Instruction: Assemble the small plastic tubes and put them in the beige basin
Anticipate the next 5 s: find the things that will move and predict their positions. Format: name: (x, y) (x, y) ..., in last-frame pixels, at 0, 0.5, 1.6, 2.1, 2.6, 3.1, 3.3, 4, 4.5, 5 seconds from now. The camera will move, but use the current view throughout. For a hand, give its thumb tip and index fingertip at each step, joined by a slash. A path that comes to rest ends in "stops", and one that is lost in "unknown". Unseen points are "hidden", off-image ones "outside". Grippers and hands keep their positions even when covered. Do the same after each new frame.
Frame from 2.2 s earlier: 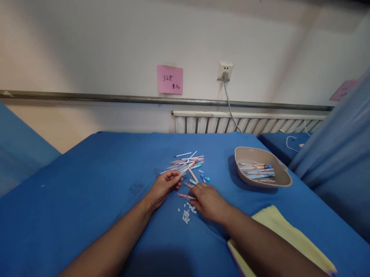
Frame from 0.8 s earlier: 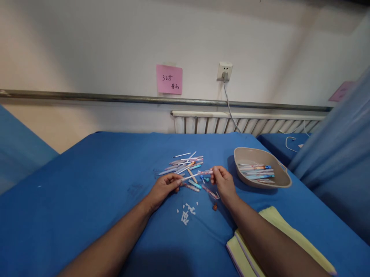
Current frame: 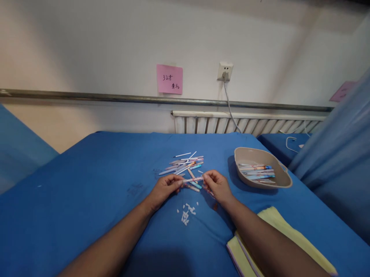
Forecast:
white refill with translucent tip section: (188, 181) (185, 183) (184, 180) (184, 181) (186, 181) (185, 185) (185, 183) (224, 161) (250, 170) hidden
pink patterned pen barrel: (202, 178) (199, 182) (198, 179) (198, 180) (199, 180) (198, 181) (199, 181) (242, 161) (262, 169) hidden
left hand: (184, 183)/(185, 182) (185, 184)/(185, 183) (182, 178)/(184, 181) (185, 183)/(183, 181) (185, 182)/(185, 178) (185, 181)/(184, 185) (186, 185)/(184, 178) (185, 181)/(185, 178) (185, 183)/(185, 179) (177, 191)/(176, 186)
right hand: (204, 175)/(204, 178) (200, 180)/(201, 182) (202, 179)/(202, 180) (201, 179)/(201, 180) (201, 179)/(202, 179) (200, 180)/(202, 180) (200, 181)/(202, 180) (248, 159)/(246, 161) (266, 173)/(266, 174) (236, 173)/(234, 174)

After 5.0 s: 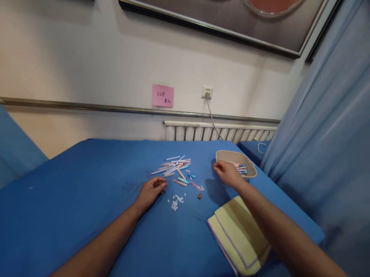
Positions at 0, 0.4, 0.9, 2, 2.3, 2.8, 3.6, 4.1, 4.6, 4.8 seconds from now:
pink patterned pen barrel: (196, 186) (196, 186) (196, 186) (185, 185) (183, 182) (182, 189) stops
bunch of pastel plastic pen tubes: (175, 166) (175, 166) (175, 166) (175, 166) (175, 166) (171, 169) (175, 177) (178, 176) stops
left hand: (168, 184)/(167, 182) (164, 184)/(163, 184) (165, 190)/(166, 188) (170, 190)/(172, 191) (163, 188)/(165, 189) (167, 162)/(168, 158) (174, 173)/(175, 178) (158, 175)/(161, 173) (152, 172)/(156, 172) (154, 173)/(155, 172)
right hand: (215, 168)/(214, 169) (202, 173)/(201, 175) (204, 188)/(205, 187) (189, 190)/(188, 186) (187, 183)/(187, 185) (176, 162)/(173, 158) (179, 172)/(180, 174) (209, 177)/(207, 176) (192, 183)/(191, 183) (192, 182)/(192, 183)

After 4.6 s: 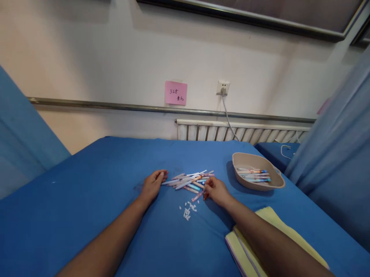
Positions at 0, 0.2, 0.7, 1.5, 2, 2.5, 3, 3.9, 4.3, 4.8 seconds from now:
translucent pen tip section: hidden hidden hidden hidden hidden hidden hidden (183, 183) (177, 177) (177, 177)
left hand: (164, 172)/(168, 172) (166, 173)/(166, 172) (179, 193)/(179, 183) (176, 183)/(177, 184) (177, 182)/(177, 185) (178, 181)/(178, 184) (178, 180)/(178, 180) (181, 187)/(182, 186) (176, 178)/(177, 176) (177, 178)/(178, 177)

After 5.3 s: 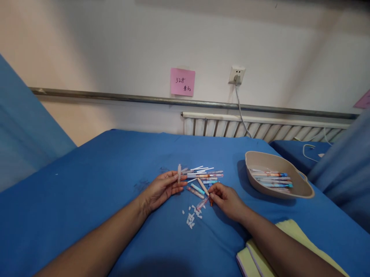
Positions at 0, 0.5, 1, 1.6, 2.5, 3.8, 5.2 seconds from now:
translucent pen tip section: (179, 172) (179, 171) (168, 169) hidden hidden hidden hidden
left hand: (181, 177)/(182, 174) (181, 178)/(180, 173) (172, 174)/(175, 171) (178, 186)/(185, 183) (191, 167)/(193, 169) (182, 192)/(184, 186) (193, 197)/(193, 192)
right hand: (211, 195)/(209, 195) (211, 196)/(209, 195) (211, 196)/(209, 195) (210, 195)/(209, 195) (210, 186)/(210, 187) (219, 181)/(217, 180) (217, 185)/(215, 186)

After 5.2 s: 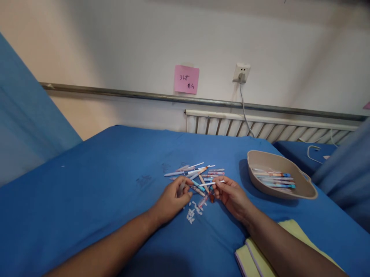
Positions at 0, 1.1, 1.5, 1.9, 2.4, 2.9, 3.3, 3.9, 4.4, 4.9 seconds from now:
translucent pinkish pen tip section: (182, 187) (181, 186) (183, 184) (184, 186) (185, 186) (190, 189) (189, 189) (189, 196) (195, 197) (185, 181)
thin white pen refill: (212, 183) (209, 185) (213, 182) (212, 182) (212, 182) (211, 184) (211, 183) (205, 193) (206, 195) (192, 171)
left hand: (193, 193)/(193, 187) (193, 187)/(193, 183) (183, 178)/(191, 177) (188, 183)/(191, 177) (192, 186)/(192, 183) (195, 190)/(195, 186) (195, 190)/(194, 186) (196, 199)/(201, 195) (201, 199)/(202, 199) (190, 181)/(190, 179)
right hand: (218, 182)/(216, 182) (216, 184)/(214, 184) (219, 182)/(217, 182) (218, 183)/(216, 182) (218, 182)/(216, 182) (217, 182)/(215, 182) (218, 182)/(216, 182) (210, 189)/(208, 190) (213, 196)/(206, 177) (214, 186)/(212, 184)

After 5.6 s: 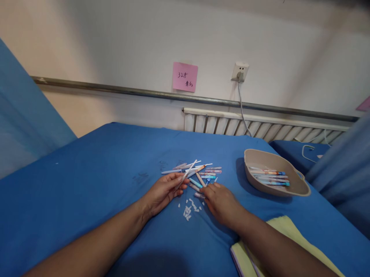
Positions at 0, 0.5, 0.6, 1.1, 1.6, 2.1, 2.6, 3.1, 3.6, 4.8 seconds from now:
pink patterned pen barrel: (200, 195) (218, 174) (217, 175) (213, 182) (207, 189) (207, 189) (208, 188) (207, 192) stops
translucent pinkish pen tip section: (183, 178) (187, 186) (187, 187) (188, 191) (191, 193) (191, 194) (191, 194) (191, 194) (192, 196) (193, 197)
thin white pen refill: (189, 169) (196, 179) (198, 180) (199, 187) hidden hidden hidden hidden hidden hidden
left hand: (185, 179)/(185, 177) (191, 186)/(191, 185) (192, 189)/(193, 187) (194, 192)/(195, 190) (195, 194)/(196, 193) (195, 195)/(197, 194) (194, 194)/(198, 192) (195, 195)/(197, 194) (198, 198)/(199, 198) (197, 198)/(198, 199)
right hand: (208, 199)/(200, 195) (220, 173)/(220, 170) (221, 173)/(221, 170) (212, 180)/(212, 177) (206, 189)/(206, 188) (205, 189)/(205, 187) (207, 187)/(208, 182) (205, 193)/(207, 194) (205, 192)/(207, 189) (205, 194)/(208, 195)

